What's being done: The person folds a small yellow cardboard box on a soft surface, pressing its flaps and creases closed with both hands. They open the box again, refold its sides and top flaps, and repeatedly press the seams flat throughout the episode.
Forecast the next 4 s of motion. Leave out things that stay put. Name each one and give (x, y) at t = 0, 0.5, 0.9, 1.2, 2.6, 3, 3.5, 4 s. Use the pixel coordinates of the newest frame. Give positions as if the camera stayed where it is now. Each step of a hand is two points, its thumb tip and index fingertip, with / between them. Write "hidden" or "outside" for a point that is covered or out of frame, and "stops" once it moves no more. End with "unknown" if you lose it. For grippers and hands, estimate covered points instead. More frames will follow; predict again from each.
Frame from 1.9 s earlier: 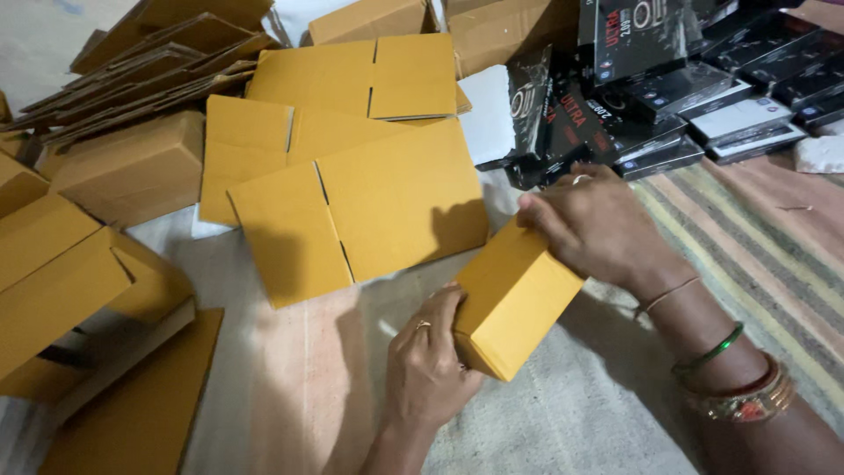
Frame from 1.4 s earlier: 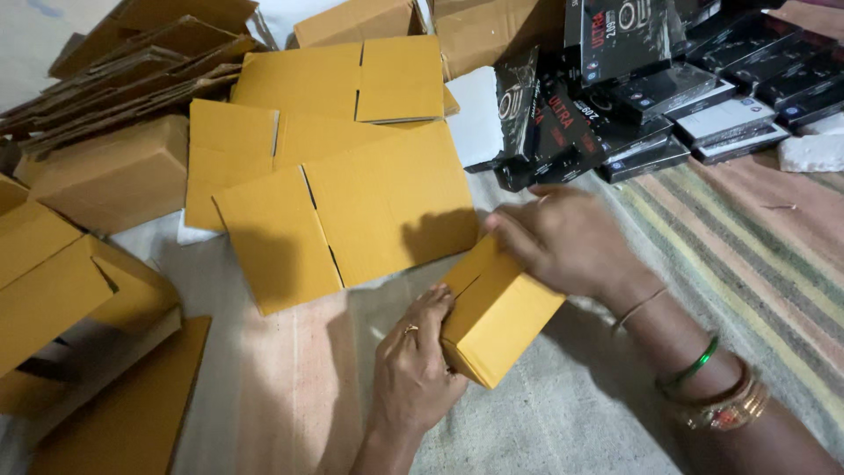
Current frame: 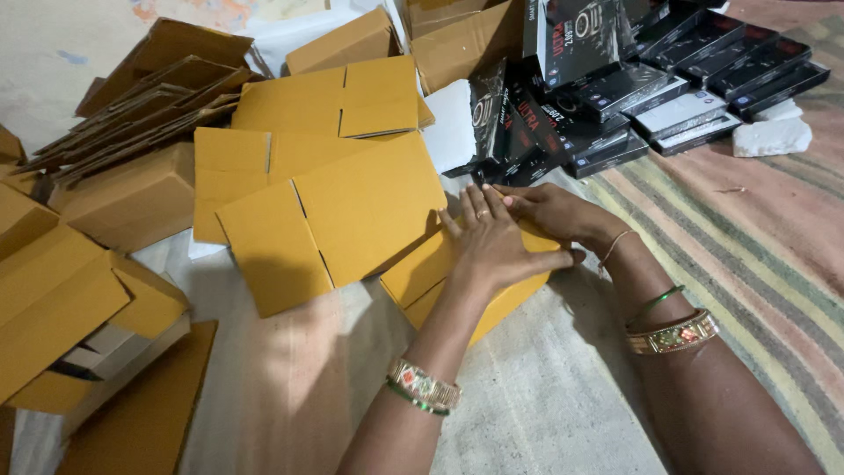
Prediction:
small yellow cardboard box: (472, 268) (471, 271) (479, 275) (466, 249) (461, 255) (450, 247) (457, 246) (450, 246)
left hand: (577, 267)/(492, 189) (569, 267)/(486, 189) (501, 271)/(427, 222) (423, 271)/(366, 247) (426, 269)/(400, 250) (454, 291)/(403, 245) (459, 295)/(405, 245) (438, 287)/(401, 251)
right hand: (492, 195)/(480, 185) (492, 197)/(481, 190) (496, 200)/(489, 191) (507, 178)/(492, 163) (511, 167)/(501, 149) (457, 204)/(449, 191) (439, 224)/(427, 210) (514, 145)/(482, 147)

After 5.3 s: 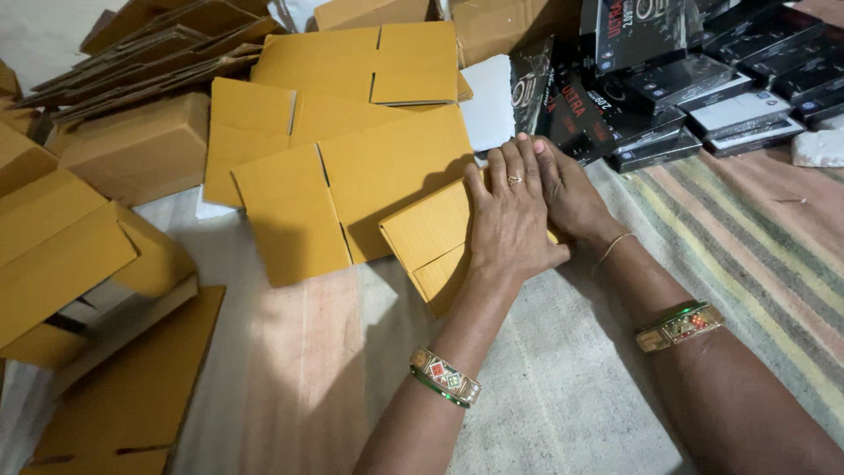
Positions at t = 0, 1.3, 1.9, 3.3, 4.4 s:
small yellow cardboard box: (470, 236) (470, 231) (472, 226) (467, 232) (512, 250)
left hand: (562, 245)/(522, 136) (439, 249)/(420, 229) (434, 248)/(419, 227) (436, 246)/(425, 231) (466, 286)/(457, 246)
right hand: (531, 137)/(505, 137) (534, 150)/(530, 135) (435, 240)/(409, 201) (504, 173)/(494, 137) (498, 210)/(509, 214)

